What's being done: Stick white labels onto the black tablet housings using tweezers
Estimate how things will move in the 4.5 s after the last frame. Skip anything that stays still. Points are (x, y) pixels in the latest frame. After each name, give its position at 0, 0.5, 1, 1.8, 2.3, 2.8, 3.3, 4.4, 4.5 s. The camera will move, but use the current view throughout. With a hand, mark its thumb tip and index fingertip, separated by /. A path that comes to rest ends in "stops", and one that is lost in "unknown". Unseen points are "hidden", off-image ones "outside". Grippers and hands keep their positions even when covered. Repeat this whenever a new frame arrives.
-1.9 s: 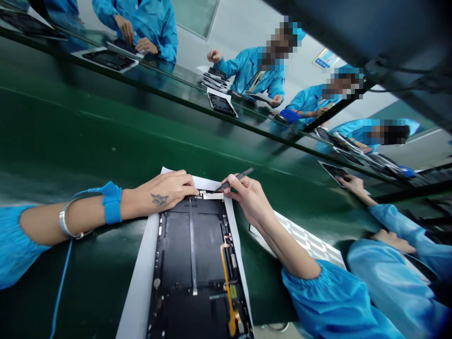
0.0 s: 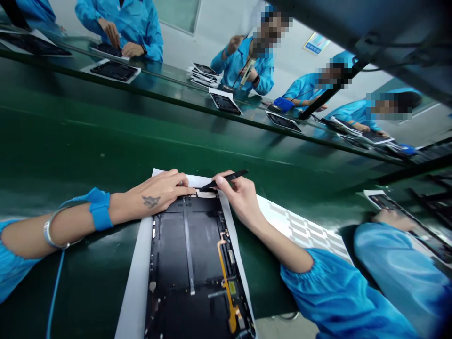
black tablet housing on white sheet: (194, 270) (193, 270) (197, 270) (199, 266) (201, 269) (196, 281) (191, 284) (191, 277) (191, 277)
black tweezers: (224, 180) (219, 189) (239, 182) (240, 183) (239, 184) (214, 188) (196, 191) (210, 195) (207, 195)
small white label: (206, 194) (202, 195) (206, 194) (208, 194) (207, 194) (205, 193) hidden (198, 193) (196, 193)
right hand: (216, 175)/(213, 185) (208, 188)/(203, 192) (226, 179)/(222, 187) (231, 179)/(227, 185) (231, 178)/(227, 186) (214, 187)/(209, 191) (203, 191)/(200, 196) (210, 195)/(195, 195) (209, 196)/(193, 195)

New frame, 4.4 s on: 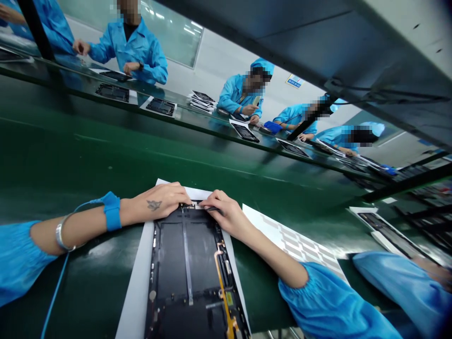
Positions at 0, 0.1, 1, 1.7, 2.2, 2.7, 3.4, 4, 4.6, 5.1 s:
black tablet housing on white sheet: (192, 277) (193, 277) (183, 147) (121, 100) stops
black tweezers: (208, 207) (206, 207) (248, 184) (218, 201) stops
left hand: (180, 200)/(192, 207) (181, 200)/(192, 207) (164, 120)/(159, 122) (210, 216)/(218, 207) (209, 213)/(217, 210) stops
right hand: (209, 208)/(195, 207) (208, 208)/(193, 207) (246, 182)/(238, 185) (216, 202)/(211, 205) (217, 203)/(212, 205) stops

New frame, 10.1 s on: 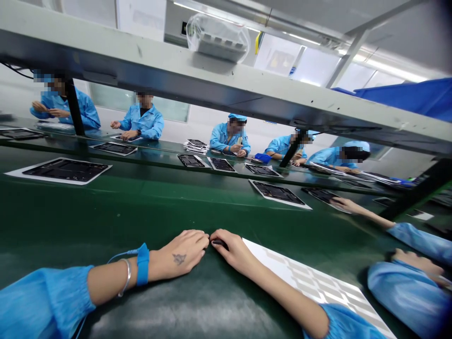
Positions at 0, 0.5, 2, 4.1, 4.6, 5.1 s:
black tablet housing on white sheet: (278, 193) (278, 193) (278, 193) hidden (173, 297) (173, 297)
black tweezers: (218, 242) (219, 242) hidden (339, 262) (314, 247) (299, 251)
right hand: (215, 244)/(210, 245) (216, 244)/(210, 246) (215, 243)/(210, 245) (326, 235)/(298, 240) (308, 243)/(299, 247) (294, 245)/(284, 252)

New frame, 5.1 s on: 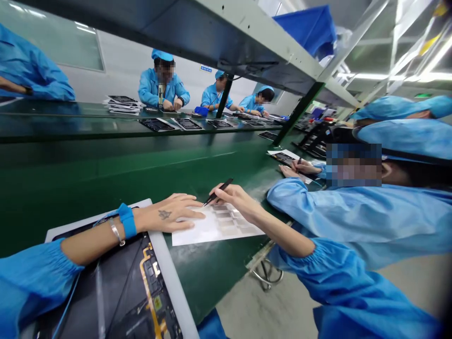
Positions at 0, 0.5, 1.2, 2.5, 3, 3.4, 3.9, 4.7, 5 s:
black tablet housing on white sheet: (109, 287) (109, 287) (109, 287) (135, 305) stops
black tweezers: (218, 192) (214, 193) (214, 192) (134, 196) (133, 197) (131, 197) (133, 197) (137, 198) (131, 208)
small white label: hidden hidden (207, 211) (122, 224) (122, 224) (121, 225) (123, 224) (126, 224) (118, 226)
left hand: (192, 226)/(205, 219) (194, 226)/(205, 220) (194, 228)/(205, 221) (101, 233)/(114, 232) (101, 233)/(113, 233) (101, 232)/(113, 233) (101, 232)/(112, 233) (96, 233)/(118, 229) (96, 234)/(116, 230)
right hand: (213, 189)/(209, 197) (208, 190)/(208, 199) (208, 189)/(210, 198) (121, 196)/(138, 210) (120, 195)/(139, 210) (117, 196)/(137, 211) (119, 196)/(137, 209) (122, 198)/(135, 208) (118, 208)/(123, 216)

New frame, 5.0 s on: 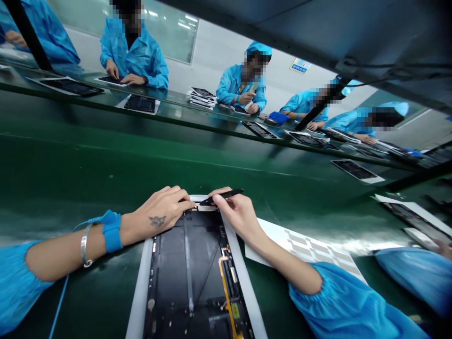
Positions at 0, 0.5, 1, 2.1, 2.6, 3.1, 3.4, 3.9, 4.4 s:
black tablet housing on white sheet: (193, 280) (193, 281) (191, 278) (190, 276) (190, 276) (193, 284) stops
black tweezers: (222, 197) (217, 203) (236, 192) (235, 193) (239, 188) (212, 202) (202, 202) (207, 204) (222, 216)
right hand: (214, 193)/(209, 200) (208, 202)/(201, 205) (226, 189)/(221, 198) (227, 188)/(223, 197) (231, 184)/(225, 191) (212, 202)/(209, 207) (202, 204)/(201, 210) (214, 205)/(213, 211) (217, 216)/(206, 216)

